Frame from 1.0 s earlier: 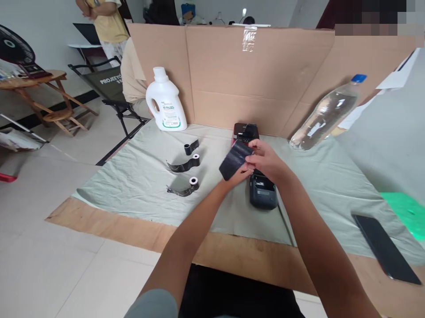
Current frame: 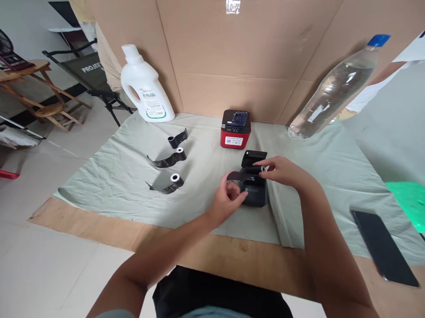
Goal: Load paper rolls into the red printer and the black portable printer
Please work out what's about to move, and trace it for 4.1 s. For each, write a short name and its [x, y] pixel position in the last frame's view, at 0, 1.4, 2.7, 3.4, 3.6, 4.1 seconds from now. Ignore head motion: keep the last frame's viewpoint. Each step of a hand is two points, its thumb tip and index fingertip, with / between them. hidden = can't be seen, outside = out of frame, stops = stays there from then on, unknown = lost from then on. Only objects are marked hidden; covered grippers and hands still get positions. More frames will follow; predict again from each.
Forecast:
left hand: [247, 193]/[235, 172] [247, 199]/[252, 198] [249, 210]/[250, 211] [249, 207]/[252, 209] [250, 206]/[254, 207] [255, 207]/[266, 204]
right hand: [262, 175]/[252, 168] [255, 176]/[250, 174] [257, 180]/[255, 172] [254, 181]/[254, 172] [252, 180]/[253, 172] [238, 185]/[249, 174]

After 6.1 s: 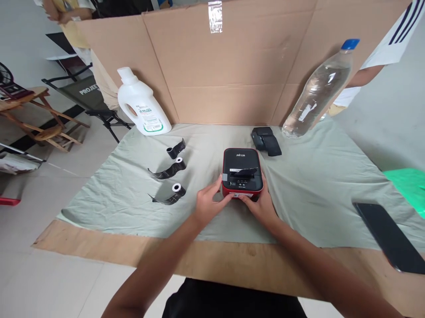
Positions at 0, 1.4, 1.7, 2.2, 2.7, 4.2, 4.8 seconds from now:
black paper roll with white core: [179, 164] [179, 164] [179, 164] [179, 164] [179, 164] [176, 159] [241, 156]
black paper roll with white core: hidden hidden [242, 172] [242, 172] [241, 168] [166, 183] [166, 183]
left hand: [232, 193]/[225, 175] [227, 183]/[231, 168] [232, 148]/[235, 136] [238, 159]/[241, 165] [241, 172]/[242, 173] [181, 154]/[177, 151] [238, 164]/[227, 149]
right hand: [239, 193]/[258, 168] [241, 194]/[266, 167] [241, 194]/[265, 167] [243, 194]/[262, 167] [245, 194]/[259, 167] [255, 190]/[258, 168] [252, 161]/[241, 151]

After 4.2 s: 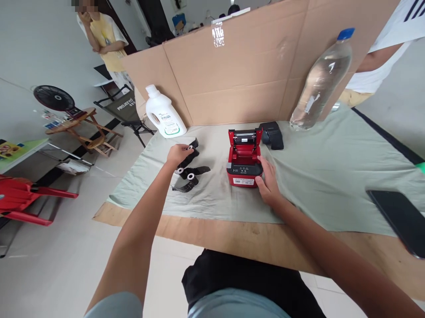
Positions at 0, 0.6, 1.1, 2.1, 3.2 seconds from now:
black paper roll with white core: [191, 154] [239, 143] [241, 151] [243, 157] hidden
left hand: [194, 149]/[191, 147] [235, 148]/[228, 139] [244, 181]/[249, 171] [242, 180]/[253, 178] [234, 160]/[233, 152]
right hand: [257, 176]/[259, 156] [249, 146]/[240, 139] [248, 153]/[243, 149] [260, 130]/[259, 128] [255, 161]/[254, 147]

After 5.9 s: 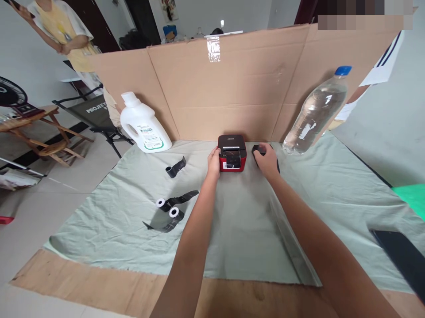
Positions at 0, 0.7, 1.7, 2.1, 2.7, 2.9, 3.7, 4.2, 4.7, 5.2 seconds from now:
black portable printer: [260, 153] [261, 177] [257, 207] [259, 210] [260, 211] [261, 212] [269, 231] [265, 222] stops
black paper roll with smooth tail: hidden hidden hidden hidden hidden hidden hidden [251, 186] [169, 178] [165, 184]
right hand: [253, 153]/[256, 145] [256, 182]/[274, 161] [249, 215]/[272, 190] [250, 216]/[272, 190] [250, 215]/[273, 190] [250, 215]/[274, 190] [255, 207]/[279, 185] [292, 192]/[289, 178] [288, 191]/[285, 180] [286, 192]/[285, 181]

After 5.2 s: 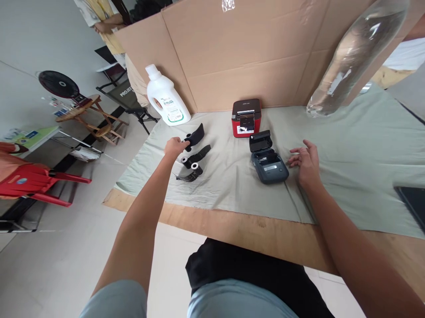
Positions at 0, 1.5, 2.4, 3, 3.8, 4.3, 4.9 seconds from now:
black portable printer: [268, 164] [268, 164] [263, 156] [263, 155] [263, 155] [263, 160] [265, 162]
black paper roll with white core: [196, 169] [264, 145] [263, 154] [261, 155] hidden hidden hidden
left hand: [188, 145]/[182, 147] [262, 161]/[251, 143] [270, 174]/[275, 175] [271, 174]/[276, 174] [273, 177]/[278, 177] [274, 180]/[279, 181] [273, 181]/[279, 180]
right hand: [300, 148]/[301, 140] [271, 148]/[263, 144] [270, 156]/[262, 154] [266, 149]/[263, 146] [262, 143]/[256, 139] [267, 158]/[264, 150] [265, 160]/[263, 151]

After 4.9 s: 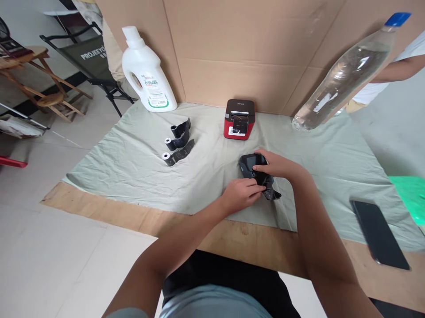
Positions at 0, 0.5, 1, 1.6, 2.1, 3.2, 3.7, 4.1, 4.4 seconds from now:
black portable printer: [254, 170] [247, 166] [277, 139] [274, 133] [279, 133] stops
red printer with black lid: [239, 119] [239, 119] [239, 119] [239, 119] [239, 121] [248, 152] [246, 176] stops
black paper roll with white core: hidden hidden hidden hidden hidden [248, 138] [248, 138] [246, 165] [245, 164]
left hand: [260, 190]/[264, 189] [261, 195]/[266, 192] [270, 219]/[277, 204] [270, 220]/[278, 205] [232, 132]/[223, 118] [233, 171]/[228, 150] [227, 195]/[224, 174] [224, 198]/[223, 175] [223, 196]/[223, 175]
right hand: [253, 167]/[252, 157] [242, 171]/[253, 156] [267, 136]/[281, 122] [265, 131]/[275, 117] [236, 135]/[253, 110] [245, 173]/[265, 147] [246, 198]/[264, 171] [246, 168]/[244, 162] [249, 162]/[246, 165]

